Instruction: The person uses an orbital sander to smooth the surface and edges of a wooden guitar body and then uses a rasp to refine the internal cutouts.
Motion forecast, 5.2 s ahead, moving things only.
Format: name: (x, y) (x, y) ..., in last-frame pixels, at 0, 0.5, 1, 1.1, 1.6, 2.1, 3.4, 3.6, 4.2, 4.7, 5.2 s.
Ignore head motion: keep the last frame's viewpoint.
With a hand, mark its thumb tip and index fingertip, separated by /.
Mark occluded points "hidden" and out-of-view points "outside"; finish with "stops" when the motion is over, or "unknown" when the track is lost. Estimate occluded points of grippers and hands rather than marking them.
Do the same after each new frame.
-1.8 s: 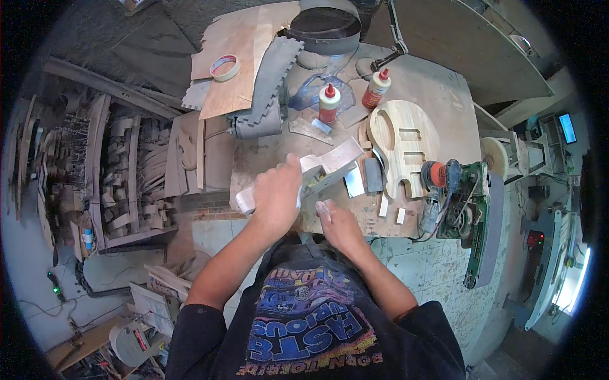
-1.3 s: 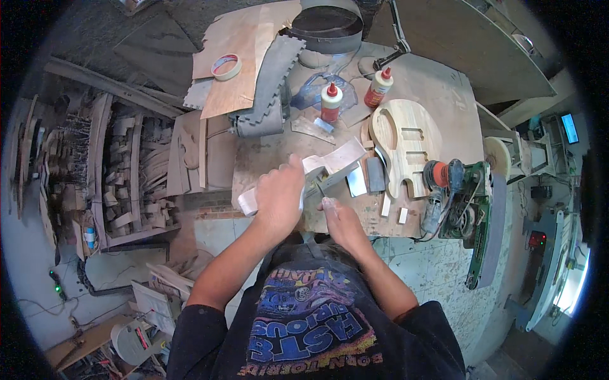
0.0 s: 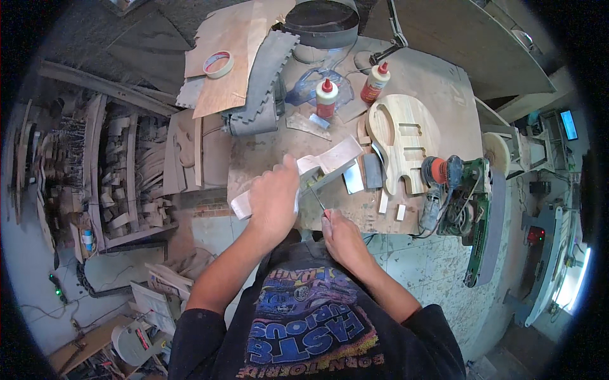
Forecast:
right hand: (324, 220)/(331, 222) (324, 221)/(332, 223) (325, 224)/(332, 223) (324, 223)/(332, 222) (323, 221)/(330, 221) (324, 221)/(331, 217) (327, 213)/(330, 218) (325, 214)/(329, 223) (319, 212)/(324, 221) (314, 212)/(317, 221) (321, 215)/(324, 221)

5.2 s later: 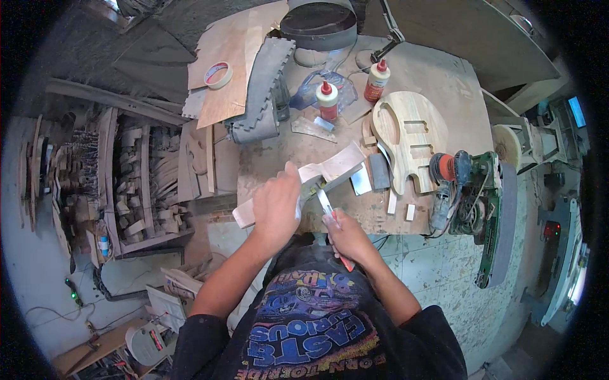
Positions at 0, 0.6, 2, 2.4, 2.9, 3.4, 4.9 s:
wooden guitar body: (301, 182) (303, 186) (304, 185) (304, 184) (304, 187) (304, 187) (308, 195)
red-handled flat metal rasp: (331, 216) (332, 216) (329, 214) (338, 219) (332, 217) (331, 216) (338, 233)
left hand: (290, 195)/(288, 176) (291, 198)/(289, 175) (291, 199)/(290, 176) (289, 196)/(291, 180) (290, 197)/(292, 182) (289, 197)/(292, 182) (294, 205)/(295, 192)
right hand: (325, 218)/(329, 223) (328, 219)/(332, 224) (324, 216)/(326, 225) (333, 223)/(336, 227) (328, 221)/(334, 227) (325, 219)/(333, 228) (337, 241)/(340, 238)

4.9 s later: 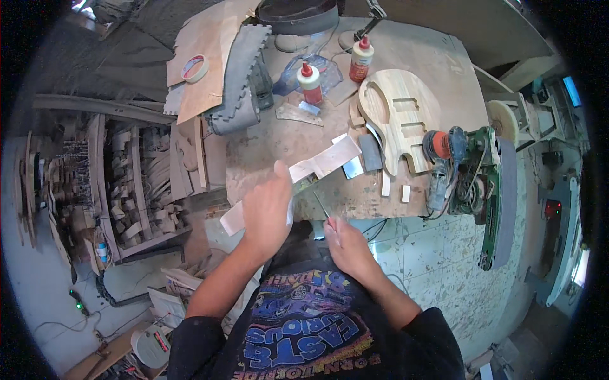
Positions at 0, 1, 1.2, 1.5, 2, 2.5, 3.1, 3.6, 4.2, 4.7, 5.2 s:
red-handled flat metal rasp: (329, 218) (323, 215) (322, 216) (319, 212) (328, 211) (323, 211) (328, 201) (329, 199) stops
left hand: (279, 192)/(278, 179) (288, 202)/(283, 180) (288, 202)/(282, 180) (283, 195)/(280, 173) (280, 191)/(281, 178) (284, 192)/(280, 169) (285, 198)/(280, 176) (279, 192)/(280, 176) stops
right hand: (328, 227)/(332, 224) (322, 223)/(328, 223) (321, 222)/(327, 222) (318, 216)/(326, 218) (323, 213)/(327, 213) (315, 213)/(317, 222) (323, 205)/(333, 211) (325, 204)/(336, 209) stops

